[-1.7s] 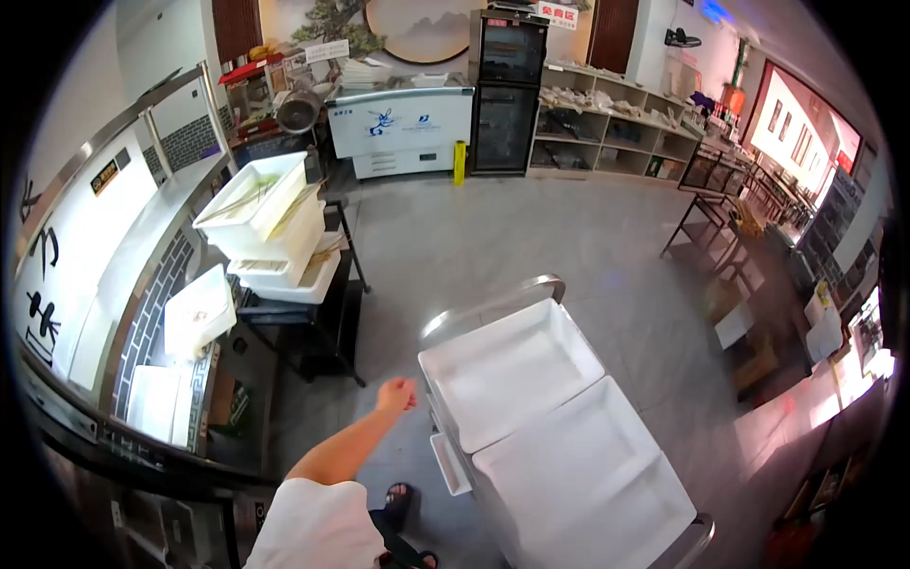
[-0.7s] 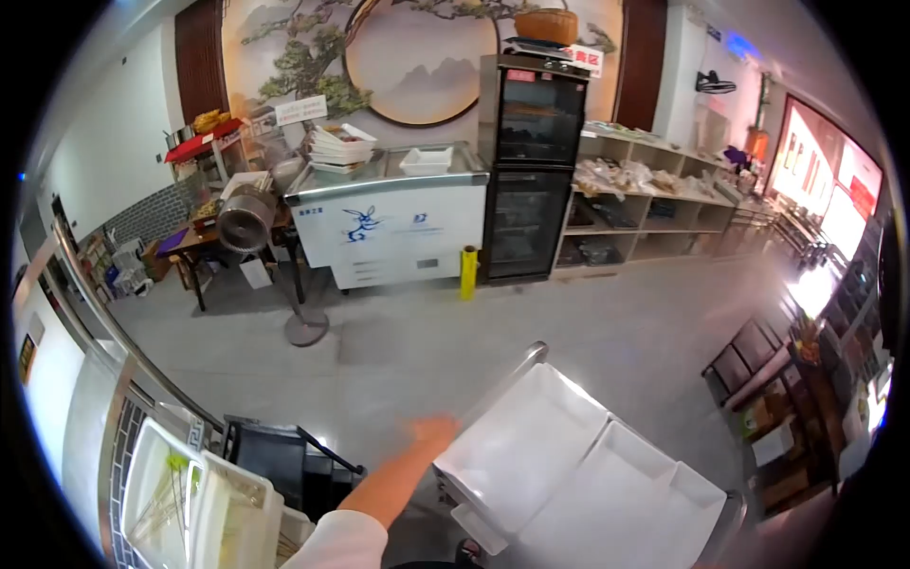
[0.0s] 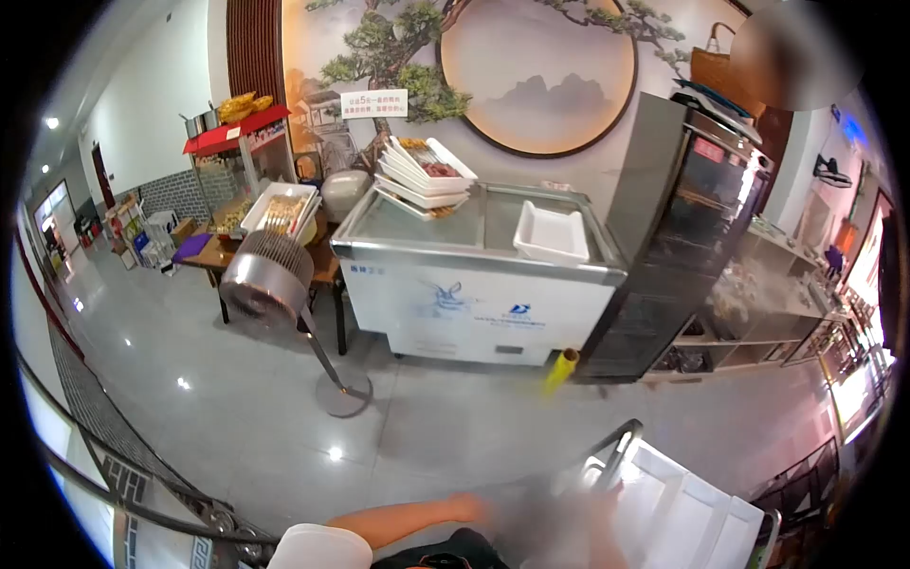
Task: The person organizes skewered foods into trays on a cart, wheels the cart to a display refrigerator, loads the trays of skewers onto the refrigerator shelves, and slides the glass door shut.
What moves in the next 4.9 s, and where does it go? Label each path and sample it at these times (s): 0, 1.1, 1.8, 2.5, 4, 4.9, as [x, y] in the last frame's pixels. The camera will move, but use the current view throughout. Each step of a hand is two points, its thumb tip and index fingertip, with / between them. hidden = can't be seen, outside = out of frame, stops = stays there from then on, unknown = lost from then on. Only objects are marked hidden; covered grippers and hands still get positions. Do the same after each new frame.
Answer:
steel serving cart: [668, 515] hidden hidden [620, 379] stops
white plastic tray: [280, 211] [280, 211] [277, 207] [313, 153] [601, 357] [577, 354]
pale meat skewers: [282, 215] [282, 215] [280, 208] [314, 153] [599, 354] [648, 343]
left hand: [487, 516]/[485, 512] [294, 188]/[287, 182] [251, 202]/[250, 203] [267, 151]/[265, 152] [568, 348]/[573, 341] [566, 364]/[564, 352]
right hand: [595, 492]/[620, 480] [368, 198]/[367, 199] [298, 206]/[301, 209] [337, 144]/[341, 142] [617, 383]/[625, 384] [667, 378]/[666, 369]

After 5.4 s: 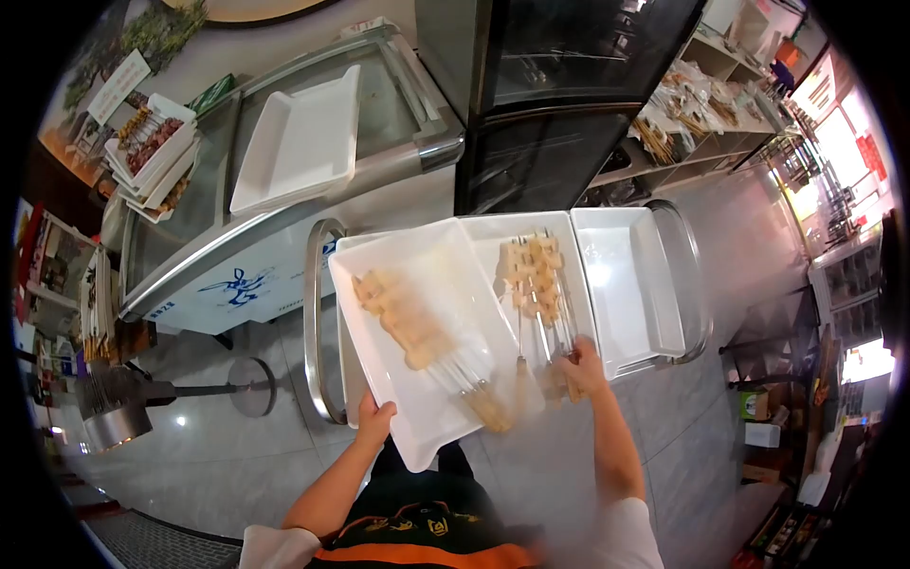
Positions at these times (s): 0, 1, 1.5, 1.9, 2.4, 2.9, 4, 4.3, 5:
white plastic tray: [431, 339] [424, 342] [363, 365] [188, 326] [132, 280] [130, 264] [128, 253] stops
pale meat skewers: [540, 302] [537, 297] [432, 235] stops
white plastic tray with orange stain: [100, 299] [100, 299] [100, 299] [100, 299] [100, 299] [100, 308] [70, 276] [95, 288] [313, 351]
fish skewers: [98, 316] [98, 316] [98, 316] [98, 316] [98, 316] [96, 312] [61, 285] [88, 286] [251, 358]
left hand: [391, 407]/[388, 383] [382, 417]/[382, 392] [301, 448]/[304, 420] [166, 395]/[165, 377] [129, 327]/[130, 318] [128, 331]/[130, 329] [109, 319]/[125, 311] [72, 316]/[87, 301] [243, 370]/[267, 359]
right hand: [563, 360]/[570, 343] [549, 392]/[568, 364] [535, 364]/[548, 344] [277, 272]/[272, 243] [100, 281]/[94, 272] [101, 323]/[107, 314] [60, 289]/[63, 279] [94, 336]/[99, 318] [282, 463]/[286, 454]

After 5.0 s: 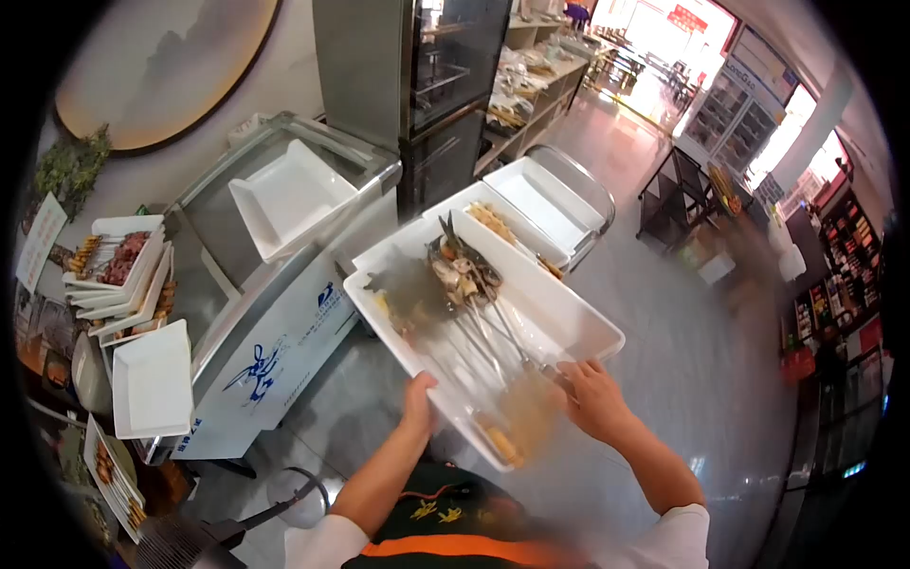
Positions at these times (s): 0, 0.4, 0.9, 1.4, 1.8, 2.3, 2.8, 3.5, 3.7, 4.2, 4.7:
white plastic tray with orange stain: [476, 327] [445, 271] [421, 282] [403, 330] [393, 351] [384, 374] [317, 455] [200, 442] [152, 413] [130, 394] [117, 405]
fish skewers: [462, 327] [434, 272] [416, 291] [393, 331] [379, 346] [384, 303] [421, 269] [409, 261] stops
white plastic tray: [114, 474] [114, 474] [114, 474] [114, 474] [114, 474] [114, 474] [114, 474] [114, 474] [114, 474] [114, 474] [103, 490]
left hand: [429, 378]/[439, 361] [441, 342]/[436, 329] [441, 350]/[425, 339] [446, 388]/[430, 383] [434, 403]/[417, 396] [399, 424]/[391, 416] [355, 522]/[343, 505] [225, 508]/[221, 491] [172, 464]/[177, 456] [141, 425]/[153, 433] [114, 486]/[123, 496]
right hand: [554, 388]/[557, 370] [490, 361]/[515, 312] [501, 345]/[492, 285] [503, 350]/[488, 317] [499, 377]/[483, 342] [547, 356]/[521, 315] [488, 328]/[492, 302] [358, 285]/[359, 256] [234, 343]/[232, 322] [182, 366]/[191, 358] [115, 473]/[116, 467]

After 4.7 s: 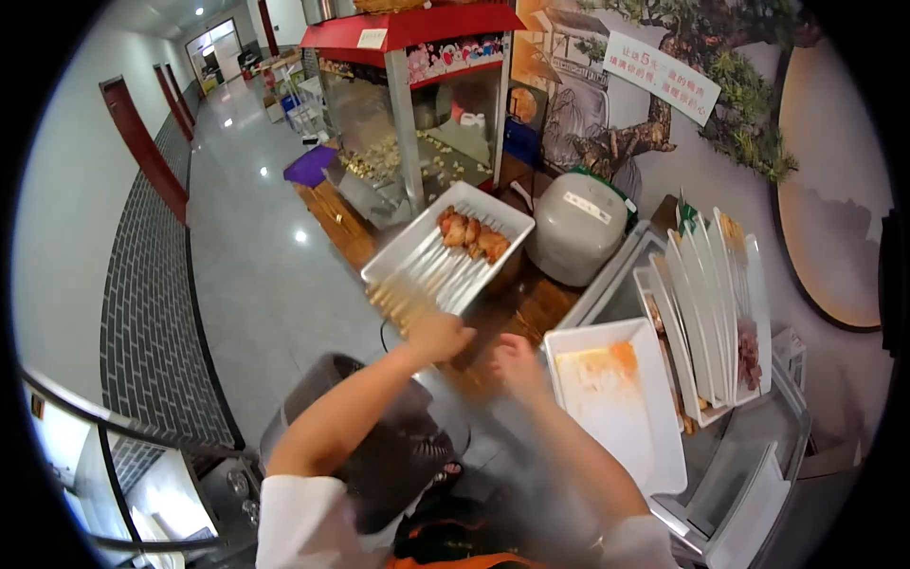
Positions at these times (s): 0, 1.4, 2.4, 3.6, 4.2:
white plastic tray: [449, 253] [620, 428] [611, 427] stops
chicken wing skewers: [444, 262] [616, 435] [618, 422] hidden hidden
left hand: [475, 334]/[459, 337] [584, 477]/[572, 479] [642, 483]/[635, 479] unknown
right hand: [501, 350]/[507, 339] [683, 457]/[684, 442] [640, 494]/[639, 458] unknown

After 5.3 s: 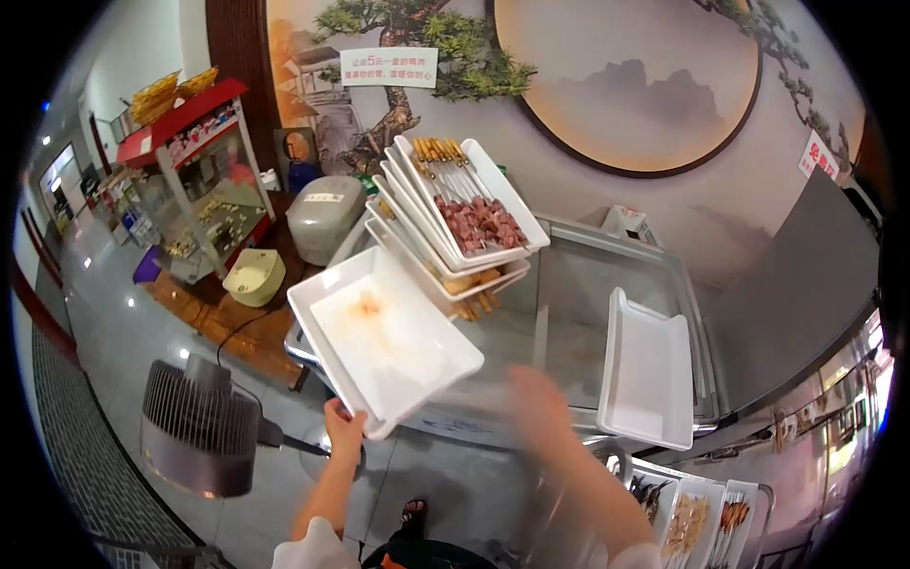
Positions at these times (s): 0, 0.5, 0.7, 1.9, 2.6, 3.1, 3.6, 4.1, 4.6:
white plastic tray: [384, 337] [381, 329] [396, 311] stops
clean white plastic tray: [648, 370] [648, 370] [648, 370] [630, 359] [626, 356] [611, 354] stops
red meat skewers: [466, 202] [466, 202] [466, 202] [466, 202] [468, 196] [452, 201] [455, 203] [459, 164] [574, 207]
left hand: [362, 412]/[341, 399] [354, 411]/[335, 397] [324, 371]/[309, 361] [533, 212]/[546, 195] [415, 160]/[434, 149] [437, 157]/[434, 147] [447, 154]/[446, 160] [448, 107]/[441, 107] [559, 150]/[559, 152]
right hand: [519, 398]/[521, 378] [513, 230]/[512, 225] [488, 195]/[486, 194] [613, 390]/[611, 379] [660, 356]/[656, 348] [466, 172]/[479, 157] [446, 146]/[446, 160] [441, 108]/[440, 108] [550, 142]/[548, 148]

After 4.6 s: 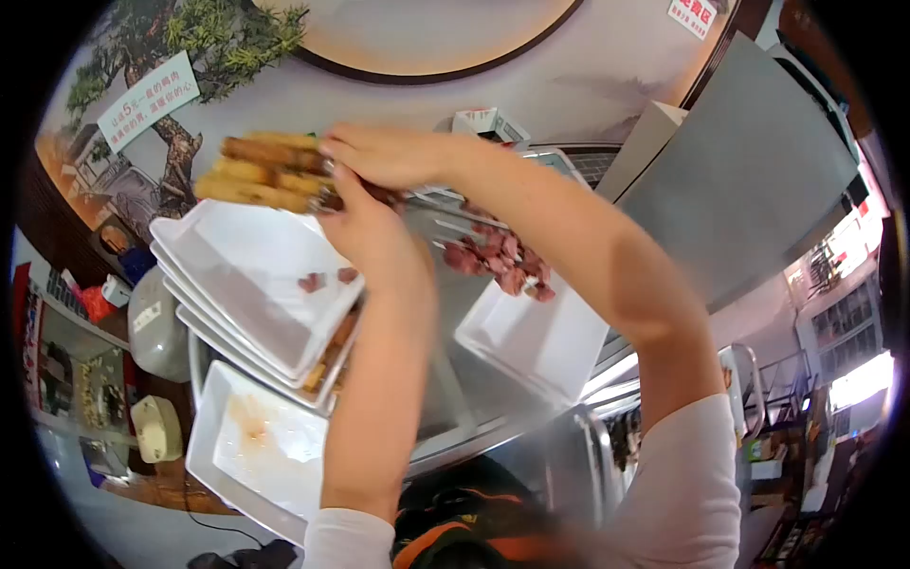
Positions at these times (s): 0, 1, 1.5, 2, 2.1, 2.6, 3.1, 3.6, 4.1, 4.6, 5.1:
red meat skewers: [412, 213] [526, 313] [534, 321] [537, 321] [539, 320] [539, 318] [533, 321] [537, 318] [553, 310] [546, 313] [541, 308]
left hand: [338, 167]/[344, 162] [523, 326]/[525, 327] [540, 336]/[529, 319] [539, 343]/[540, 318] [533, 341]/[536, 320] [541, 329]/[539, 317] [523, 325]/[519, 311] [539, 335]/[537, 328] [544, 332]/[539, 327] [539, 336]/[534, 338] [536, 349]/[534, 356]
right hand: [321, 150]/[330, 151] [517, 325]/[510, 330] [578, 341]/[596, 319] [575, 332]/[595, 317] [579, 329]/[604, 307] [565, 310]/[584, 293] [573, 313]/[579, 304] [583, 311]/[591, 306] [657, 383]/[638, 381] [618, 326]/[622, 327] [583, 307]/[589, 303]

